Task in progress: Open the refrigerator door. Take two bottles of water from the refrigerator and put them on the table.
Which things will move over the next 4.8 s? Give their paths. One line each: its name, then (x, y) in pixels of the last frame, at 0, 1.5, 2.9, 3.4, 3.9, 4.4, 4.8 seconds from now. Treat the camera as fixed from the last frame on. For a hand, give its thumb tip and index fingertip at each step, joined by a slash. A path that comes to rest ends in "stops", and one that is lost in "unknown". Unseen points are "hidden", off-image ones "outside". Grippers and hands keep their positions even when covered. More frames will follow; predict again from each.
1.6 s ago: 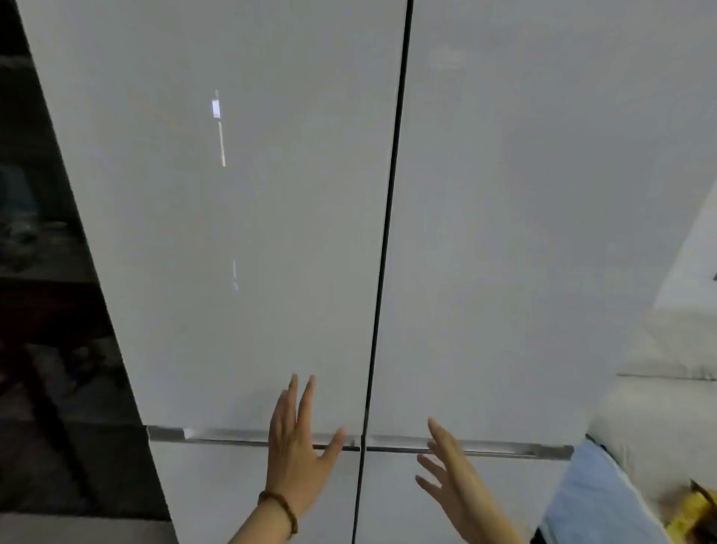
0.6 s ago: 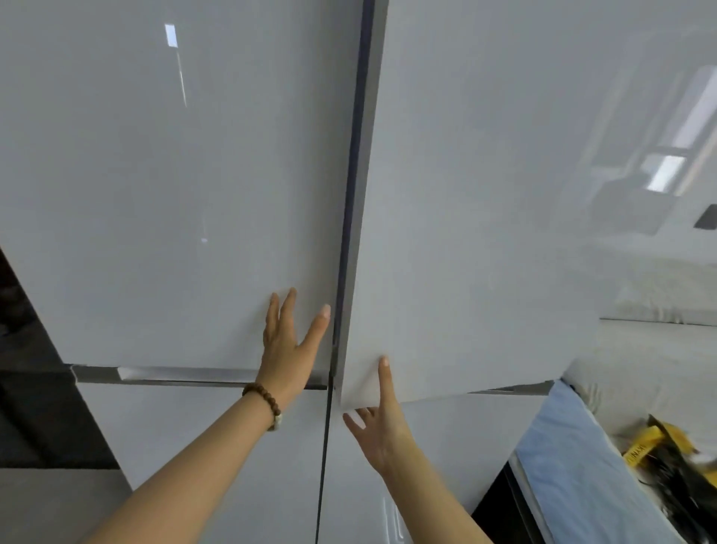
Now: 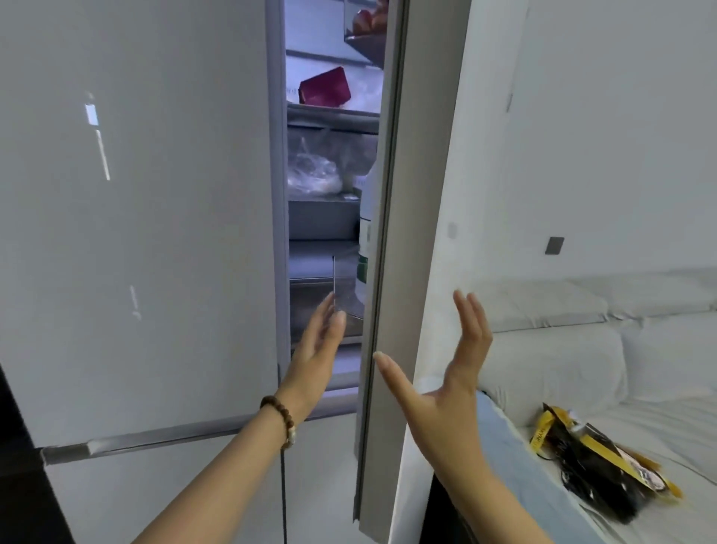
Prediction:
white right refrigerator door: (423, 224) (427, 287) (395, 227) (470, 225) (608, 190) (644, 176) (466, 263)
white left refrigerator door: (140, 219) (140, 219) (88, 233) (68, 241) (122, 208) stops
left hand: (343, 312)/(335, 286) (231, 351)/(207, 318) (252, 359)/(153, 306) (248, 369)/(147, 306) (566, 343)/(543, 279) (665, 345)/(638, 298) (306, 345)/(283, 306)
right hand: (375, 359)/(447, 290) (278, 371)/(277, 386) (288, 412)/(320, 394) (319, 446)/(368, 443) (627, 317)/outside outside (381, 347)/(386, 326)

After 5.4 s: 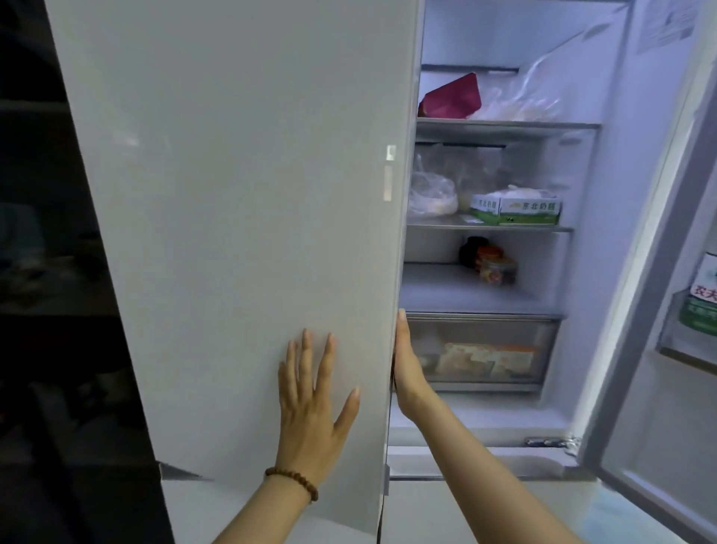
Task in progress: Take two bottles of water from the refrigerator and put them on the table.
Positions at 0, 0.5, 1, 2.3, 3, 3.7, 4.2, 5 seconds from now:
white left refrigerator door: (252, 241) (209, 258) outside outside stops
red-capped water bottle: hidden hidden (26, 323) (26, 323) outside hidden hidden hidden
left hand: (354, 386)/(327, 336) (283, 462)/(194, 365) unknown
right hand: (393, 308)/(371, 314) (369, 389)/(322, 391) (55, 462)/(50, 407) outside outside unknown

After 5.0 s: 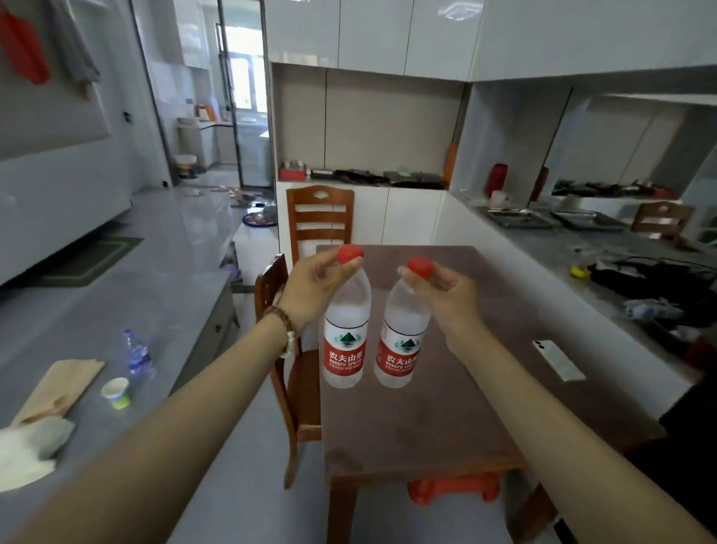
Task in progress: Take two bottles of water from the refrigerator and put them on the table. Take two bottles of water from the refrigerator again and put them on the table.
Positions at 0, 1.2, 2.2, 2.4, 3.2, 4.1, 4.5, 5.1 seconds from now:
red-capped water bottle: (403, 325) (378, 331) stops
left hand: (361, 257)/(366, 248) (361, 300)/(365, 300) (436, 261)/(436, 250) (532, 284)/(532, 267) unknown
right hand: (395, 271)/(404, 260) (371, 303)/(378, 296) (469, 294)/(486, 277) (606, 335)/(650, 311) unknown

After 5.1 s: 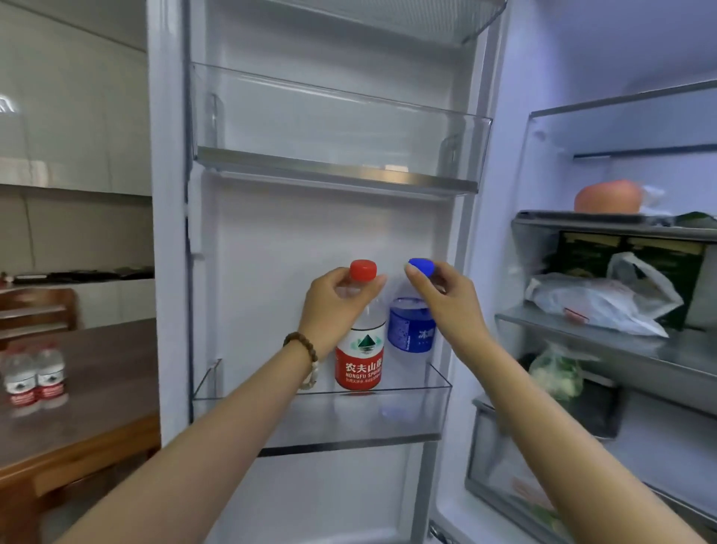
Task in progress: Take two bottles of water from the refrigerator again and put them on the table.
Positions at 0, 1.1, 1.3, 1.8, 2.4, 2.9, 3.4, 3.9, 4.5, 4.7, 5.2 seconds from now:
red-capped water bottle: (361, 340) (218, 233) (54, 246) outside outside outside (14, 374) (15, 383) stops
blue-capped water bottle: (411, 334) (347, 252) (221, 271) outside outside (47, 363) (45, 370) stops
left hand: (385, 274)/(375, 272) (213, 74)/(235, 99) (37, 81)/(74, 116) outside outside outside (21, 347)/(25, 347) (21, 359)/(25, 356) (25, 360)/(29, 359) (24, 360)/(28, 358) (15, 338)/(18, 344)
right hand: (410, 264)/(410, 261) (351, 115)/(346, 124) (197, 140)/(205, 149) outside outside (30, 331)/(45, 329) (33, 348)/(46, 344) (31, 355)/(43, 350) (35, 355)/(45, 349) (35, 355)/(45, 350) (56, 341)/(66, 343)

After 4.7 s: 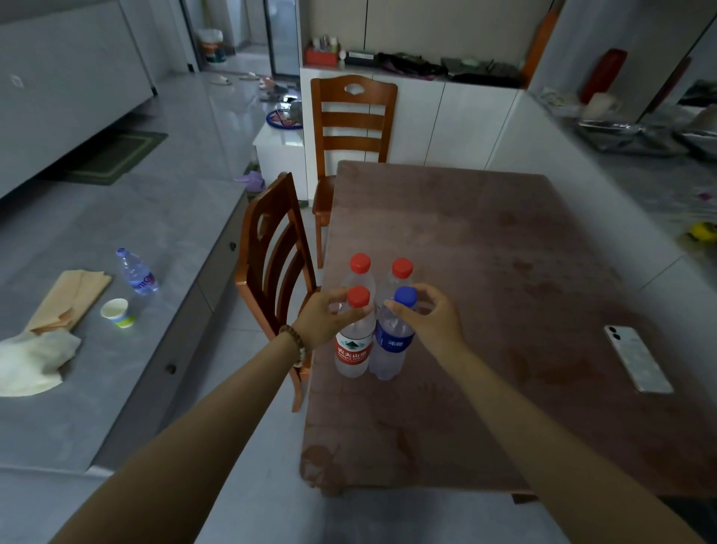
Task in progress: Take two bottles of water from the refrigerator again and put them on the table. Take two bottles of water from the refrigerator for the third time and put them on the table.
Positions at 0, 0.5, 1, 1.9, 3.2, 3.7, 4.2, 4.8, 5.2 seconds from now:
left hand: (369, 307)/(373, 295) (366, 273)/(367, 271) (508, 457)/(507, 391) unknown
right hand: (385, 303)/(400, 290) (429, 300)/(436, 291) outside unknown

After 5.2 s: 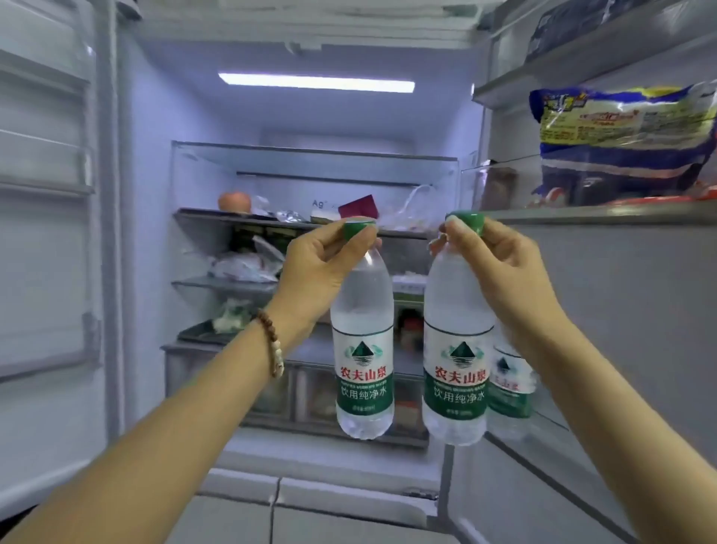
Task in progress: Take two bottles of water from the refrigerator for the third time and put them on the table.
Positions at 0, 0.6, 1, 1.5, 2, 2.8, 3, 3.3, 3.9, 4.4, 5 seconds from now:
green-capped water bottle: (363, 333) outside hidden hidden outside outside outside outside outside outside outside
green-capped water bottle: (458, 333) outside hidden outside outside outside outside outside outside outside outside
left hand: (377, 230)/(380, 222) outside unknown
right hand: (447, 224)/(430, 232) outside unknown

